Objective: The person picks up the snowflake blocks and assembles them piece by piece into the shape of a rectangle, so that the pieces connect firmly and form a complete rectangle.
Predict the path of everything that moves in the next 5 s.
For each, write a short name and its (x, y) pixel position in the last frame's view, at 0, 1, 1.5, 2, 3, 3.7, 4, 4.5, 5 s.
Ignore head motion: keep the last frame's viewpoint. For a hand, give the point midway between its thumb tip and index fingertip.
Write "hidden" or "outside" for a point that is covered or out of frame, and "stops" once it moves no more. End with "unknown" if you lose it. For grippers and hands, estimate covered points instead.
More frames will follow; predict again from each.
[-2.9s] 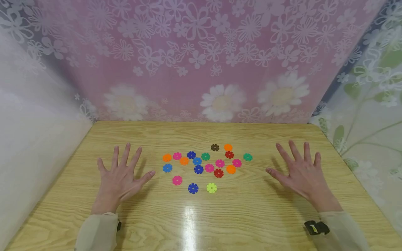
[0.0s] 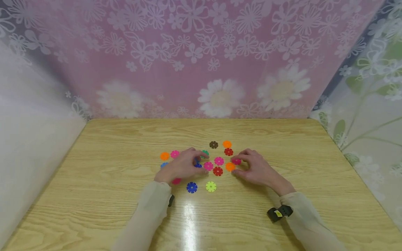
pink snowflake block: (209, 166) (208, 166) (208, 167) (207, 165) (203, 161) (202, 159) (203, 159) (206, 160) (207, 160)
orange snowflake block: (231, 167) (230, 166) (230, 166) (230, 166) (232, 166) (227, 160) (224, 160) (220, 160) (217, 161)
left hand: (215, 165) (214, 167) (214, 167) (211, 165) (206, 162) (206, 159) (207, 159) (210, 161) (212, 161)
right hand: (238, 167) (236, 167) (236, 167) (237, 167) (240, 167) (235, 162) (232, 162) (229, 160) (226, 161)

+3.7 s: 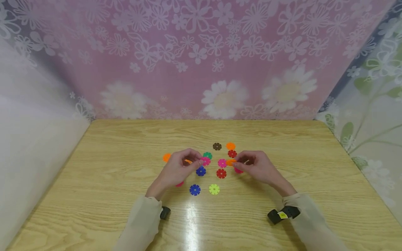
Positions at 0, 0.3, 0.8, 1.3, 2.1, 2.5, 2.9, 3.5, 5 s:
orange snowflake block: (231, 162) (228, 163) (224, 162) (221, 163) (218, 164) (218, 164) (218, 163) (216, 163) (210, 164)
right hand: (240, 165) (236, 165) (233, 162) (230, 163) (226, 164) (226, 164) (226, 164) (226, 163) (221, 162)

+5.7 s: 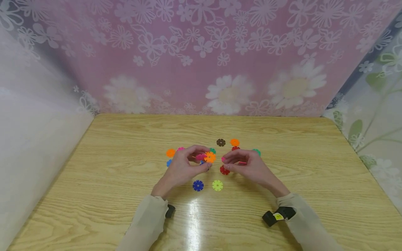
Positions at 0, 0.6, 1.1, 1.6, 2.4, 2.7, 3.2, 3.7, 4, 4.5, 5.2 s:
red snowflake block: (224, 170) (224, 170) (224, 170) (224, 170) (225, 169) (225, 169) (225, 169) (227, 164) (229, 159) (225, 158) (219, 158)
right hand: (230, 163) (234, 169) (232, 171) (232, 171) (233, 170) (232, 170) (234, 170) (236, 167) (238, 162) (233, 160) (228, 161)

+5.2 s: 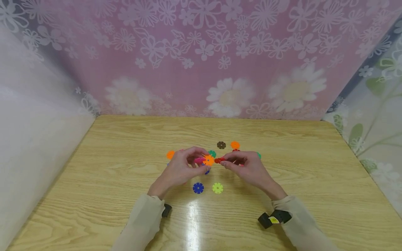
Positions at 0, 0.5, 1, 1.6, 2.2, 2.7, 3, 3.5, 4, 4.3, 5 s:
pink snowflake block: (199, 161) (200, 162) (202, 162) (201, 161) (199, 161) (196, 162) (195, 161) (193, 161) stops
orange snowflake block: (209, 161) (210, 161) (212, 162) (210, 161) (209, 161) (204, 161) (202, 159) (200, 159) stops
red snowflake block: (219, 160) (218, 160) (219, 160) (219, 160) (216, 161) (215, 162) (213, 161) (210, 161) stops

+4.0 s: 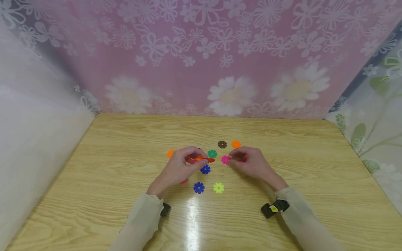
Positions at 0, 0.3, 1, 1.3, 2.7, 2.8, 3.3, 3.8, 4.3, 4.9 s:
right hand: (236, 159) (234, 161) (235, 161) (236, 161) (233, 156) (232, 156) (230, 157) (229, 158) (227, 159) (226, 162)

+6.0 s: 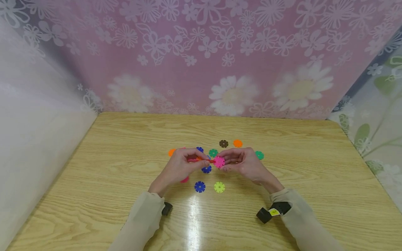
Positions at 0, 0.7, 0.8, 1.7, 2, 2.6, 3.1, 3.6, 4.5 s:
red snowflake block: (212, 161) (209, 160) (209, 160) (208, 159) (209, 160) (206, 163) (201, 159) (202, 162) (205, 164)
pink snowflake block: (219, 162) (217, 161) (217, 161) (216, 160) (216, 161) (213, 163) (209, 158) (210, 161) (212, 164)
right hand: (226, 163) (224, 162) (225, 162) (226, 160) (227, 159) (225, 160) (238, 154) (255, 159) (256, 161)

